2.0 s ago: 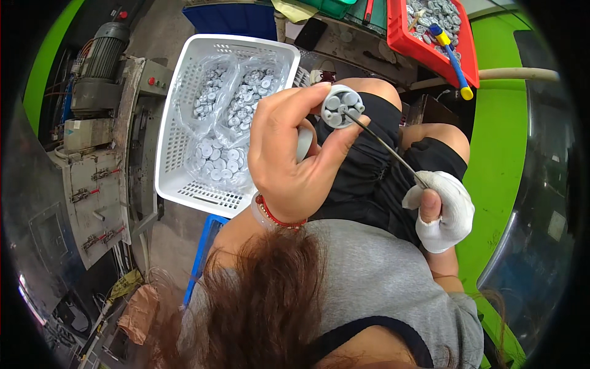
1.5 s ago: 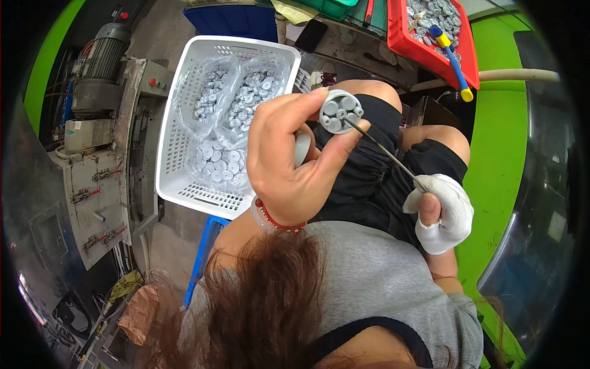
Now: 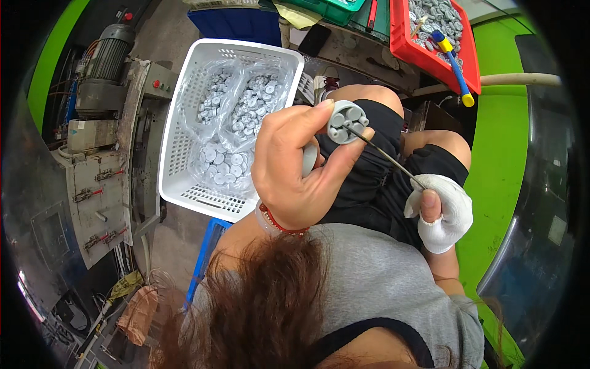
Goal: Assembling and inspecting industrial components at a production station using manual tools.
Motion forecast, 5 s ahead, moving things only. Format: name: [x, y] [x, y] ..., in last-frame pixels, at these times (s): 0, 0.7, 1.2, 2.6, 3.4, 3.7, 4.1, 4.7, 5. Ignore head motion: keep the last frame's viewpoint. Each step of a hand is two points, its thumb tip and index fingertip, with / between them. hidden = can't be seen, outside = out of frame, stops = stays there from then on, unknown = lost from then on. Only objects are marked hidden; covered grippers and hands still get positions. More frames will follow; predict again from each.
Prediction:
grey round plastic wheel: [347, 123] [294, 111] [347, 118] [408, 172] [406, 168] [405, 167] [404, 168] [405, 167] [397, 161]
grey round plastic wheel: [309, 159] [280, 138] [315, 140] hidden [372, 182] [369, 182] [369, 181] [370, 180] [364, 177]
thin metal rod tool: [387, 157] [349, 28] hidden hidden hidden hidden hidden hidden hidden
left hand: [354, 138]/[323, 105] [309, 118]/[286, 96] [354, 135]/[328, 98] unknown
right hand: [421, 188]/[415, 180] [368, 28]/[355, 26] [389, 106]/[364, 97] [418, 182]/[423, 166] [418, 179]/[425, 164] [419, 179]/[424, 163] [418, 179]/[421, 163] [420, 175]/[420, 159] [425, 172]/[428, 149]

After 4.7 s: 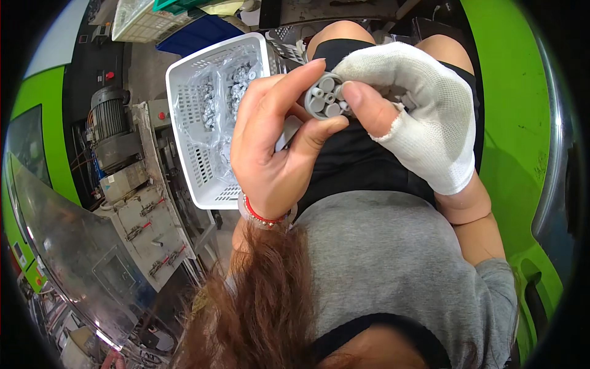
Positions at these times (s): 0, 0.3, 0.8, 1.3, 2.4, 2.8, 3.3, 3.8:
grey round plastic wheel: [327, 97] [324, 94] [315, 90] [338, 92] [350, 118] [370, 137] [365, 41] hidden
grey round plastic wheel: [289, 132] [285, 131] [279, 129] [294, 129] [295, 133] [292, 148] [310, 74] outside
left hand: [346, 123]/[314, 69] [344, 123]/[307, 72] [339, 117]/[296, 69] [327, 110]/[315, 66] [352, 129]/[335, 97] [363, 177]/[331, 96] [367, 77]/[339, 19] unknown
right hand: [349, 98]/[343, 78] [354, 90]/[348, 60] [364, 67]/[346, 60] [344, 126]/[339, 73] [361, 86]/[349, 132] [375, 108]/[331, 116] [381, 14]/[344, 52] unknown

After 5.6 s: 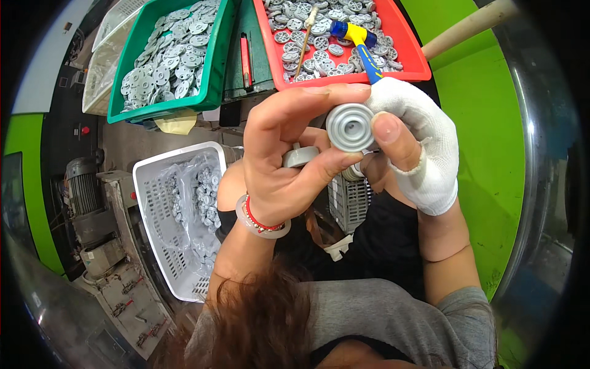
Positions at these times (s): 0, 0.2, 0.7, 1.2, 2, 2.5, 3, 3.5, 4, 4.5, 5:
grey round plastic wheel: [351, 127] [357, 126] [353, 127] [350, 118] [203, 238] hidden hidden hidden hidden hidden hidden
green sliding machine door: [524, 189] [524, 189] [524, 189] [524, 189] [524, 189] [515, 218] [511, 212] [532, 98] [533, 84] [533, 68] hidden
handful of grey metal discs: hidden hidden hidden hidden hidden hidden hidden hidden hidden [334, 32] [436, 278]
left hand: [357, 158]/[320, 85] [361, 158]/[328, 89] [362, 158]/[321, 88] [353, 143]/[325, 82] [184, 232]/[192, 223] [249, 223]/[240, 207] [276, 224]/[255, 211] [337, 58]/[328, 38] [345, 56]/[340, 46] outside/[345, 11] [457, 263]/[453, 247]
right hand: [377, 121]/[362, 119] [378, 120]/[361, 121] [378, 117]/[360, 115] [355, 154]/[365, 116] [492, 252]/[488, 235] unknown

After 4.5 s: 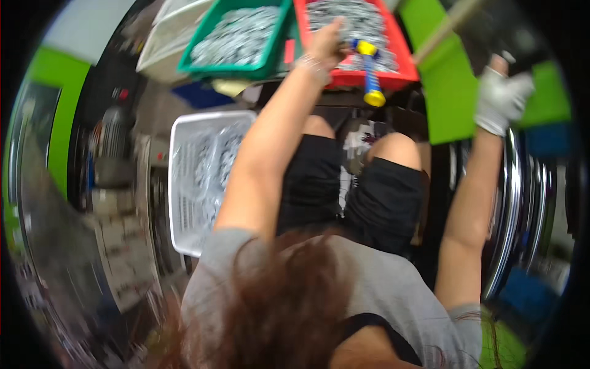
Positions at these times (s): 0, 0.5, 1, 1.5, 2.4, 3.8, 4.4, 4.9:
handful of grey metal discs: [339, 42] [392, 169] [390, 214] [353, 169] [322, 168] [321, 171] stops
small perforated metal disc: hidden [406, 155] [423, 186] [556, 165] hidden hidden hidden hidden
left hand: [339, 18]/[347, 28] [396, 137]/[400, 145] [417, 184]/[417, 186] [350, 137]/[367, 146] [328, 148]/[331, 158] [328, 152]/[331, 161] stops
right hand: [490, 53]/[513, 72] [409, 164]/[405, 152] [437, 195]/[440, 165] [556, 171]/[558, 164] unknown

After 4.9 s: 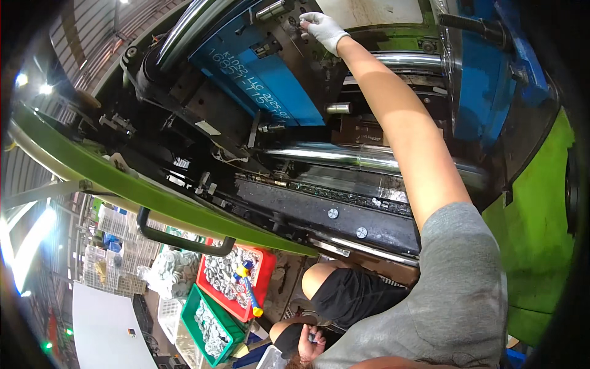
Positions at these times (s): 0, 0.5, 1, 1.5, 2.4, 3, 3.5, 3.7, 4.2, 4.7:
small perforated metal disc: [302, 21] [297, 17] [298, 18] [296, 19] [300, 19] [297, 17] [297, 19] [300, 19] [296, 19] [288, 20]

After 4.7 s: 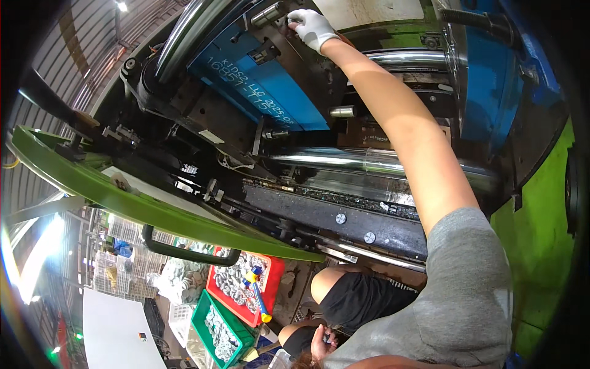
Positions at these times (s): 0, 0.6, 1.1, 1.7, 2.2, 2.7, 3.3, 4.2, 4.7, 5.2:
handful of grey metal discs: [326, 339] [328, 337] [316, 332] [279, 312] [286, 319] hidden hidden hidden hidden [277, 302]
small perforated metal disc: hidden hidden hidden [278, 307] [280, 297] [333, 45] [316, 39] [311, 38] hidden hidden
left hand: [319, 328]/[325, 331] [321, 325]/[326, 328] [306, 320]/[313, 323] [277, 310]/[271, 283] [272, 299]/[287, 298] [308, 289]/[308, 280] [318, 288]/[319, 283] [321, 289]/[322, 282] [282, 299]/[283, 279] [279, 308]/[281, 300]
right hand: [291, 24]/[291, 17] [294, 23]/[292, 14] [323, 39]/[323, 32] [291, 306]/[282, 300] [287, 303]/[273, 289] [332, 47]/[334, 36] [314, 43]/[315, 32] [310, 42]/[310, 36] [292, 269]/[291, 265] [277, 301]/[280, 296]

